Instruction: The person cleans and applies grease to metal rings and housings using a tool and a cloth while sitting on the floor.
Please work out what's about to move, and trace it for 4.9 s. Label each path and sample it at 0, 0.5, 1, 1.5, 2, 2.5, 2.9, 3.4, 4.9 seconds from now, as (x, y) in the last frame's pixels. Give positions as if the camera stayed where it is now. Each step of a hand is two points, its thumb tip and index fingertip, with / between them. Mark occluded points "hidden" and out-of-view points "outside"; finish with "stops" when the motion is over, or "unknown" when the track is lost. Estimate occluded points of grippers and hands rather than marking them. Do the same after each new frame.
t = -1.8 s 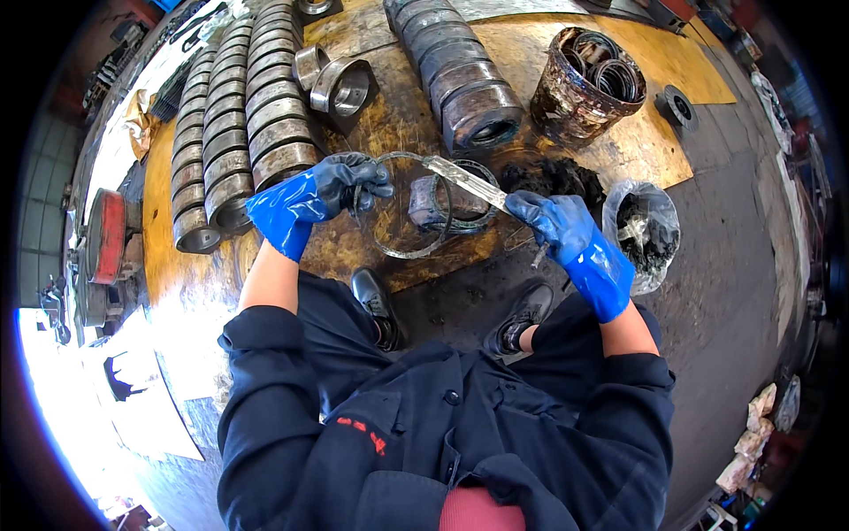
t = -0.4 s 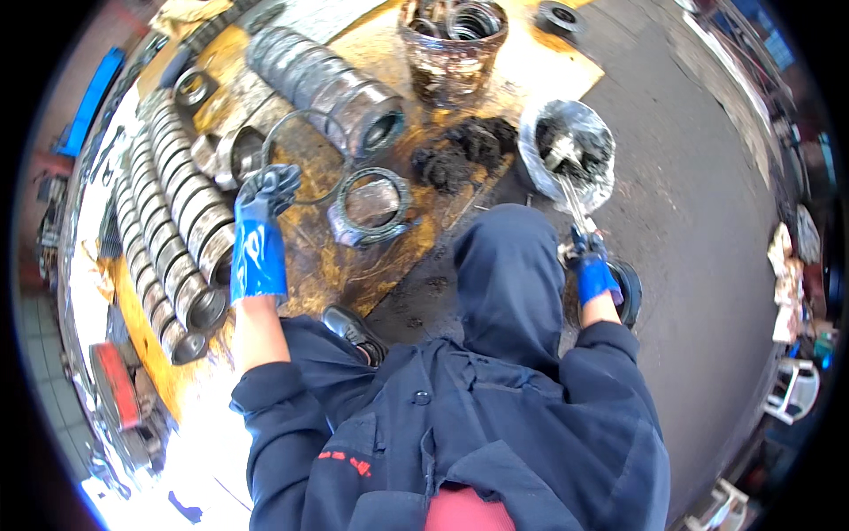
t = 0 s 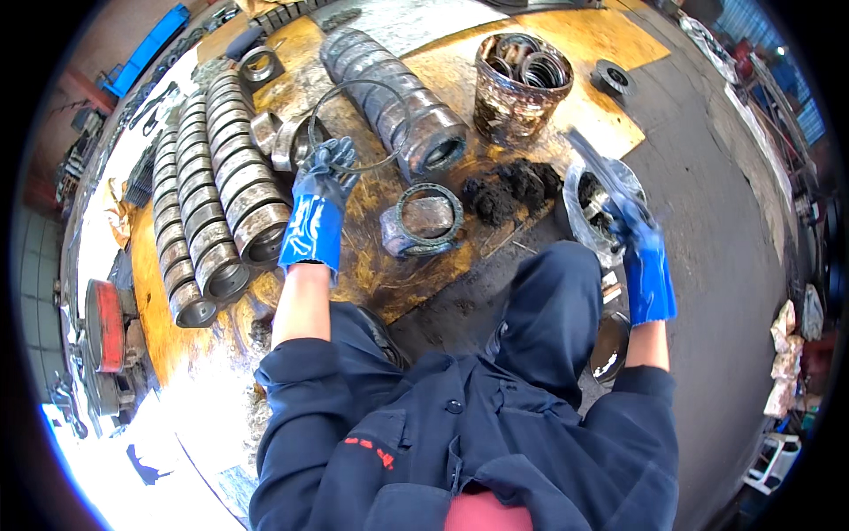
flat metal scraper with crossbar handle: (606, 178) (399, 183) (412, 184) (430, 167) (454, 171) (471, 200) (466, 215) (465, 208) (416, 201)
thin dark metal ring: (358, 126) (350, 106) (347, 121) (355, 135) (366, 163) (392, 217) (398, 251) (409, 253) (358, 143)
left hand: (322, 148)/(333, 141) (313, 144)/(325, 132) (327, 153)/(335, 142) (332, 167)/(339, 161) (334, 186)/(342, 187) (345, 211)/(350, 213) (368, 223)/(371, 214) (382, 231)/(386, 228) (327, 160)/(332, 158)
right hand: (623, 209)/(614, 204) (424, 212)/(414, 185) (443, 208)/(434, 187) (463, 189)/(455, 175) (494, 189)/(482, 175) (503, 205)/(491, 192) (514, 217)/(498, 198) (509, 208)/(491, 191) (440, 214)/(434, 209)

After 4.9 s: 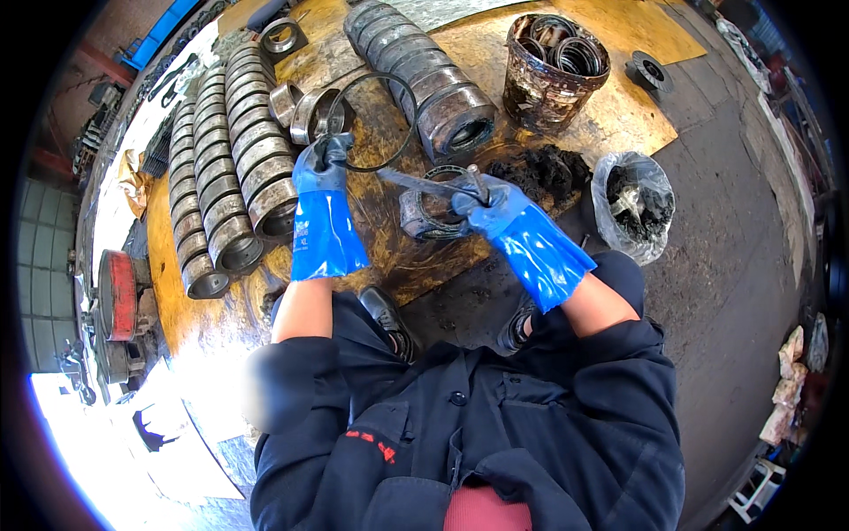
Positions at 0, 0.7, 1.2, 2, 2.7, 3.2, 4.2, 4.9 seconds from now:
flat metal scraper with crossbar handle: (431, 187) (656, 179) (614, 242) (630, 215) (641, 244) (645, 273) (624, 257) (482, 120)
thin dark metal ring: (371, 122) (385, 133) (380, 140) (383, 132) (394, 134) (398, 129) (395, 133) (432, 118)
left hand: (337, 139)/(344, 137) (346, 150)/(351, 144) (326, 192)/(325, 176) (323, 206)/(325, 192) (344, 192)/(340, 186) (352, 178)/(348, 169) (352, 180)/(351, 172) (385, 141)/(400, 141)
right hand: (455, 202)/(450, 196) (670, 193)/(663, 190) (620, 265)/(613, 256) (627, 219)/(625, 223) (645, 258)/(641, 259) (650, 294)/(651, 291) (626, 278)/(626, 269) (542, 127)/(515, 139)

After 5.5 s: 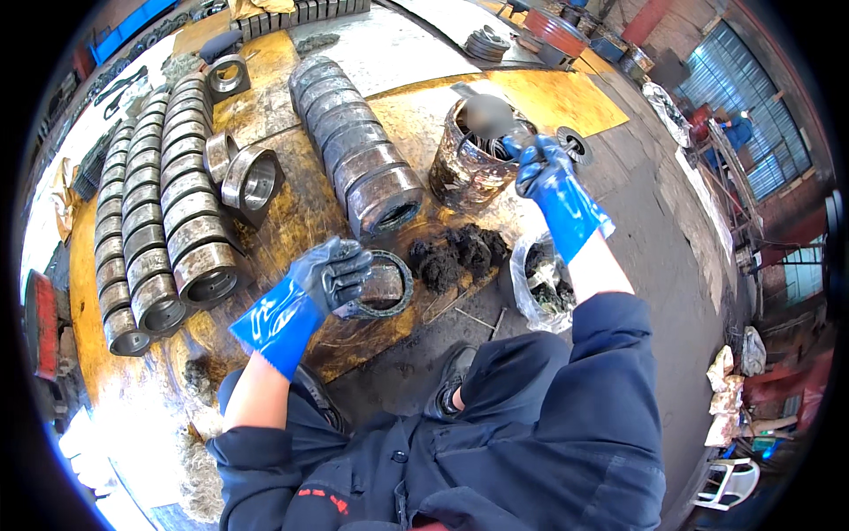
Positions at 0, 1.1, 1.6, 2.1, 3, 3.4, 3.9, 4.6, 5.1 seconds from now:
flat metal scraper with crossbar handle: (504, 130) (541, 168) (422, 311) (428, 310) (411, 336) (398, 329) (410, 327) (435, 291) (432, 273)
left hand: (332, 239)/(354, 247) (303, 233)/(321, 231) (352, 300)/(366, 312) (359, 292)/(381, 306) (372, 294)/(387, 304) (368, 294)/(383, 304) (367, 291)/(385, 300) (366, 288)/(383, 302) (369, 297)/(385, 315)
right hand: (539, 134)/(518, 137) (566, 206)/(534, 194) (447, 308)/(438, 309) (455, 303)/(452, 308) (428, 355)/(427, 348) (422, 354)/(418, 339) (429, 351)/(429, 343) (471, 311)/(451, 297) (474, 283)/(447, 273)

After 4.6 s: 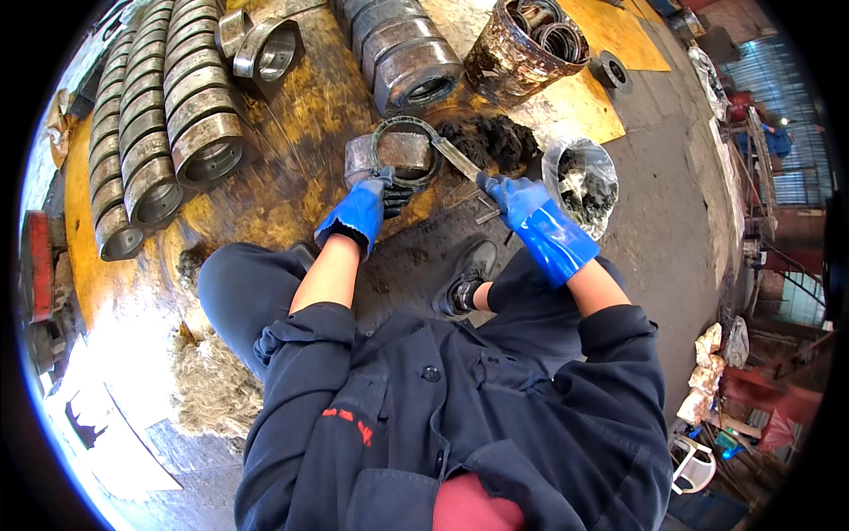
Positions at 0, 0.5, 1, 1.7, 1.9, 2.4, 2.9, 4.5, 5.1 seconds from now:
flat metal scraper with crossbar handle: (467, 167) (466, 147) (508, 96) (566, 244) (581, 247) (420, 185) (408, 182) (561, 236) (624, 159)
green greasy metal ring: (406, 151) (407, 154) (404, 152) (400, 151) (395, 149) (406, 152) (415, 151) (415, 149) (420, 98)
left hand: (387, 160)/(404, 177) (389, 170)/(404, 191) (381, 141)/(397, 156) (378, 174)/(392, 183) (384, 173)/(396, 181) (396, 186)/(402, 186) (402, 187)/(405, 184) (393, 175)/(391, 170) (361, 79)/(365, 84)
right hand: (504, 194)/(484, 177) (510, 165)/(482, 150) (542, 131)/(525, 107) (575, 266)/(576, 265) (600, 259)/(603, 260) (465, 209)/(443, 185) (437, 208)/(422, 189) (570, 261)/(562, 249) (642, 194)/(624, 184)

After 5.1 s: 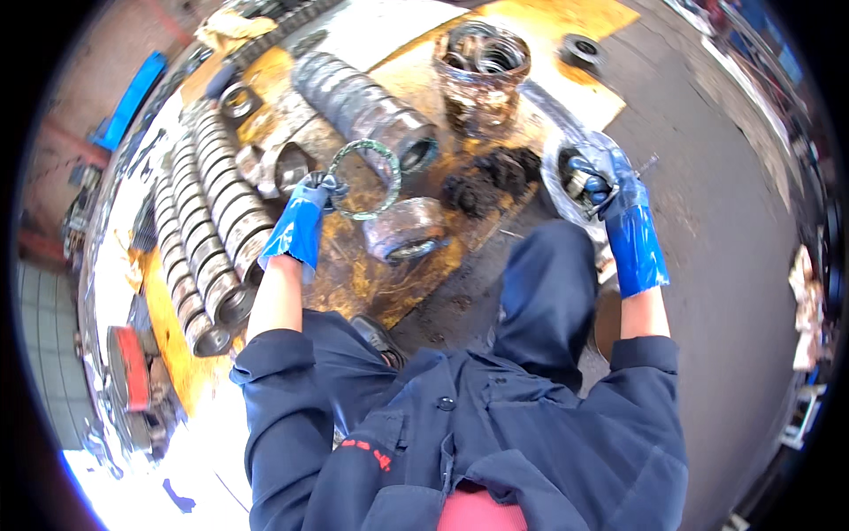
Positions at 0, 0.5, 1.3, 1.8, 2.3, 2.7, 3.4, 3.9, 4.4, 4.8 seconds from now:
flat metal scraper with crossbar handle: (568, 127) (352, 194) (351, 171) (380, 151) (377, 183) (355, 206) (356, 209) (364, 193) (387, 142) (578, 175)
green greasy metal ring: (363, 179) (334, 188) (325, 180) (320, 176) (306, 175) (308, 172) (303, 176) (301, 182) (339, 180) (343, 184)
left hand: (321, 184)/(328, 184) (309, 193)/(316, 196) (314, 191)/(320, 196) (304, 198)/(311, 189) (288, 192)/(293, 190) (290, 194)/(295, 189) (291, 195)/(295, 195) (286, 192)/(293, 196) (306, 189)/(315, 190) (314, 192)/(322, 193)
right hand: (603, 150)/(583, 151) (386, 206)/(378, 194) (363, 186)/(362, 175) (396, 146)/(386, 154) (407, 172)/(398, 183) (377, 201)/(369, 214) (371, 235)/(372, 216) (401, 227)/(378, 196) (436, 168)/(409, 144) (597, 185)/(589, 182)

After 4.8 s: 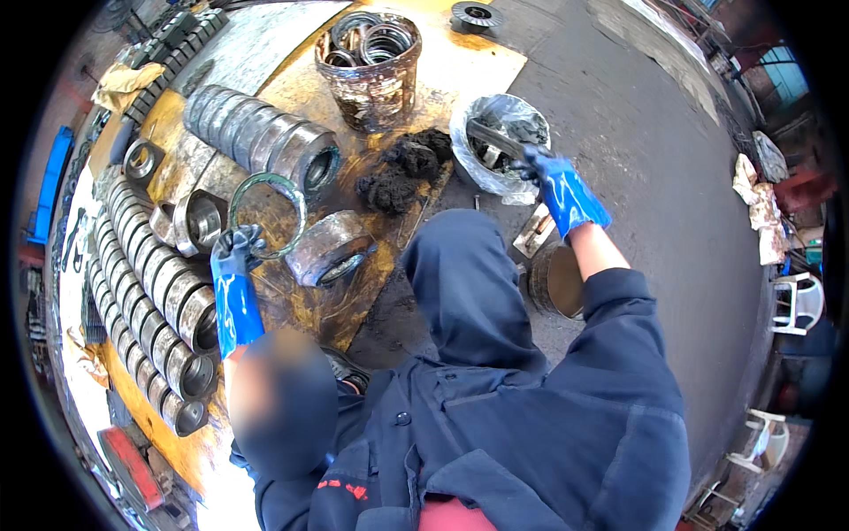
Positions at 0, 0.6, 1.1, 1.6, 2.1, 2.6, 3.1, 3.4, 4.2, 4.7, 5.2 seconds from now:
flat metal scraper with crossbar handle: (507, 146) (544, 204) (317, 182) (298, 163) (277, 210) (290, 245) (288, 248) (286, 248) (300, 197) (312, 204) (309, 228)
green greasy metal ring: (267, 215) (253, 219) (239, 199) (249, 209) (265, 225) (273, 258) (282, 267) (281, 279) (249, 255) (237, 245) (219, 237)
left hand: (240, 232)/(249, 230) (234, 231)/(241, 229) (220, 221)/(224, 216) (231, 231)/(234, 224) (243, 230)/(248, 232) (253, 255)/(255, 253) (263, 263)/(265, 258) (266, 270)/(268, 265) (223, 249)/(223, 241) (213, 246)/(214, 237) (199, 246)/(201, 236)
right hand: (529, 153)/(520, 150) (563, 199)/(552, 200) (340, 161)/(335, 172) (322, 148)/(321, 161) (305, 178)/(304, 197) (350, 251)/(307, 240) (326, 254)/(314, 236) (338, 249)/(302, 235) (321, 186)/(319, 187) (333, 179)/(328, 190) (335, 199)/(335, 206)

